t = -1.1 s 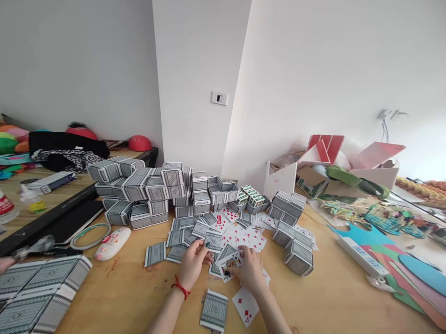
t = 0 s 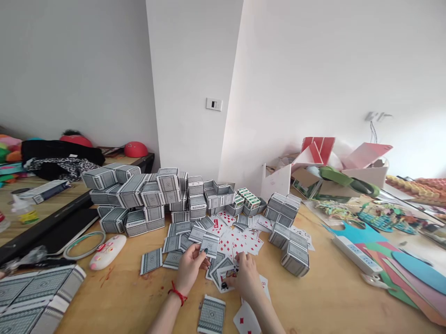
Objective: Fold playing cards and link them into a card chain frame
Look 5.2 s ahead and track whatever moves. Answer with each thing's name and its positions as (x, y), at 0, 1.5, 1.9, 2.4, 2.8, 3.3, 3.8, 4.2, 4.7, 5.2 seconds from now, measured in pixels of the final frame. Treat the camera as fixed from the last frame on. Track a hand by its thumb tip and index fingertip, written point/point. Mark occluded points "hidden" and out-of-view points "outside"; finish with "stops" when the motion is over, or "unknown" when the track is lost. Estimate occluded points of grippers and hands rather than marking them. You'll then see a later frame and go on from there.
folded grey-backed card (start of the chain): (209, 245) (207, 250) (208, 256) (209, 257) (208, 262) (211, 262) (212, 263) (213, 255) (213, 255) (209, 251)
flat grey-backed playing card: (229, 276) (230, 256) (229, 259) (229, 260) (223, 271) (223, 265) (221, 265) (224, 256) (223, 257) (218, 248)
left hand: (207, 252)/(206, 251) (210, 254)/(206, 241) (209, 253)/(210, 243) (208, 251)/(210, 244) (206, 251)/(208, 246) (202, 249)/(204, 245) (211, 255)/(208, 252) (209, 253)/(204, 245) (211, 254)/(207, 247) (207, 251)/(204, 257)
right hand: (230, 282)/(236, 263) (235, 254)/(235, 241) (234, 254)/(230, 247) (233, 255)/(230, 248) (226, 261)/(223, 261) (225, 260)/(221, 266) (220, 263)/(220, 281) (226, 255)/(224, 269) (225, 257)/(225, 267) (225, 281)/(231, 256)

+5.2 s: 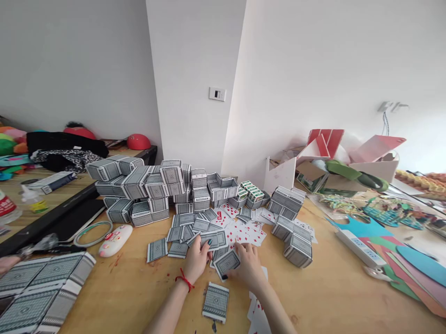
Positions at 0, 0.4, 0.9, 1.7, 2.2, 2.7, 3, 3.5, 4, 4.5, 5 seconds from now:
folded grey-backed card (start of the chain): (212, 241) (211, 240) (207, 238) (191, 228) (205, 238) (204, 237) (204, 236) (206, 237) (211, 241) (214, 247) (212, 247)
flat grey-backed playing card: (221, 239) (221, 239) (218, 236) (201, 223) (216, 238) (215, 235) (215, 234) (216, 236) (220, 241) (222, 249) hidden
flat grey-backed playing card: (227, 264) (227, 268) (242, 238) (242, 230) stops
folded grey-backed card: (216, 302) (216, 302) (216, 302) (211, 304) (235, 250) (231, 248) (231, 247) (231, 247) (230, 248) stops
left hand: (210, 242)/(207, 247) (212, 243)/(211, 245) (211, 242)/(208, 239) (192, 231)/(188, 238) (203, 236)/(200, 243) (202, 235)/(199, 241) (204, 235)/(200, 240) (205, 236)/(201, 241) (209, 239)/(204, 245) (214, 244)/(207, 251) (219, 247)/(215, 244)
right hand: (228, 270)/(234, 247) (233, 265)/(238, 258) (243, 240)/(246, 243) (210, 328)/(213, 290) (234, 255)/(239, 245) (235, 249)/(240, 243) (235, 248)/(239, 242) (235, 248)/(239, 241) (234, 247)/(237, 241) (235, 249)/(237, 241) (229, 253)/(232, 242)

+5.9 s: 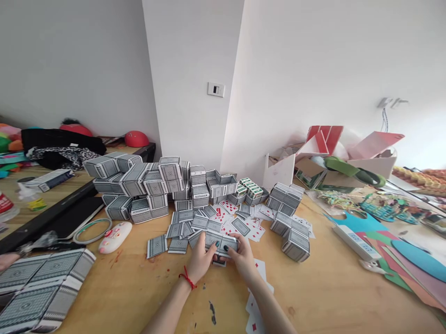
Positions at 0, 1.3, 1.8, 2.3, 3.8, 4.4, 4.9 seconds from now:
folded grey-backed card (start of the chain): (212, 242) (198, 232) (200, 234) (200, 233) (200, 233) (200, 234) (203, 236)
folded grey-backed card: (229, 246) (216, 230) (218, 232) (217, 231) (217, 233) (217, 236) (221, 238)
grey-backed playing card: (220, 262) (229, 254) (239, 232) (240, 232) (236, 236) (238, 239) (235, 240)
left hand: (217, 244)/(213, 238) (208, 235)/(199, 227) (209, 236)/(203, 228) (209, 236)/(203, 228) (208, 237)/(202, 230) (209, 238)/(203, 231) (210, 239)/(205, 230)
right hand: (228, 247)/(231, 237) (228, 250)/(234, 248) (244, 234)/(244, 235) (245, 234)/(246, 236) (239, 239)/(239, 241) (241, 240)/(241, 243) (234, 243)/(234, 245)

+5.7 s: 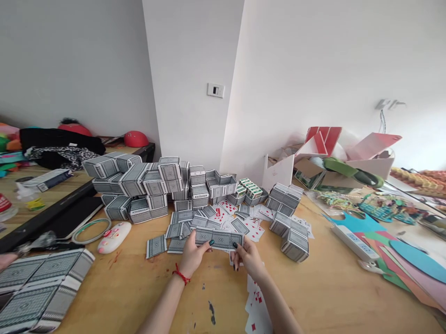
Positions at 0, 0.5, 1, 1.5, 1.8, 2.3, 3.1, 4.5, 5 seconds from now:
folded grey-backed card (start of the chain): (203, 238) (205, 238) (200, 232) (200, 240) (207, 243) (203, 240) (200, 233) (188, 227) (197, 239)
folded grey-backed card: (222, 239) (222, 240) (217, 241) (218, 239) (221, 241) (221, 244) (212, 248) (199, 236) (207, 245)
grey-backed playing card: (236, 241) (236, 242) (230, 245) (230, 239) (231, 236) (230, 248) (216, 253) (215, 242) (222, 242)
left hand: (212, 240)/(206, 230) (212, 241)/(204, 230) (212, 240)/(210, 236) (217, 241)/(215, 238) (220, 246)/(222, 243) (219, 244)/(220, 235) (208, 236)/(205, 227) (190, 224)/(192, 226) (196, 227)/(203, 228)
right hand: (235, 242)/(235, 246) (233, 244)/(233, 246) (226, 246)/(226, 251) (231, 241)/(230, 237) (227, 245)/(223, 240) (230, 245)/(226, 251) (216, 263)/(214, 242) (220, 242)/(221, 237) (228, 242)/(227, 231)

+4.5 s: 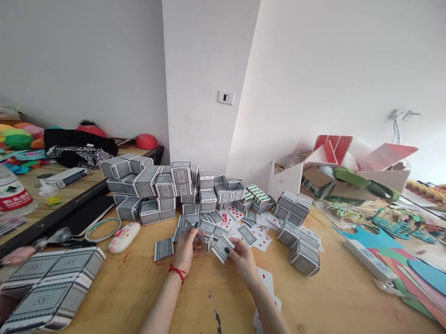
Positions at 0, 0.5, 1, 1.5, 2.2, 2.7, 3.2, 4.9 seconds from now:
folded grey-backed card (start of the chain): (196, 231) (204, 244) (205, 243) (207, 245) (213, 247) (216, 252) (217, 253) (214, 249)
folded grey-backed card: (206, 241) (214, 251) (214, 250) (216, 253) (221, 260) (223, 262) (225, 267) (224, 258)
grey-backed playing card: (222, 248) (230, 248) (230, 250) (229, 252) (230, 251) (230, 253) (234, 254) (234, 252)
left hand: (198, 228)/(200, 231) (204, 232)/(210, 233) (204, 232)/(211, 233) (206, 233)/(213, 234) (215, 239)/(219, 242) (217, 240)/(220, 243) (218, 240)/(219, 243) (212, 235)/(213, 238)
right hand: (228, 248)/(228, 244) (236, 249)/(235, 237) (238, 249)/(235, 237) (237, 249)/(234, 239) (234, 253)/(233, 240) (219, 271)/(231, 245) (222, 269)/(231, 253) unknown

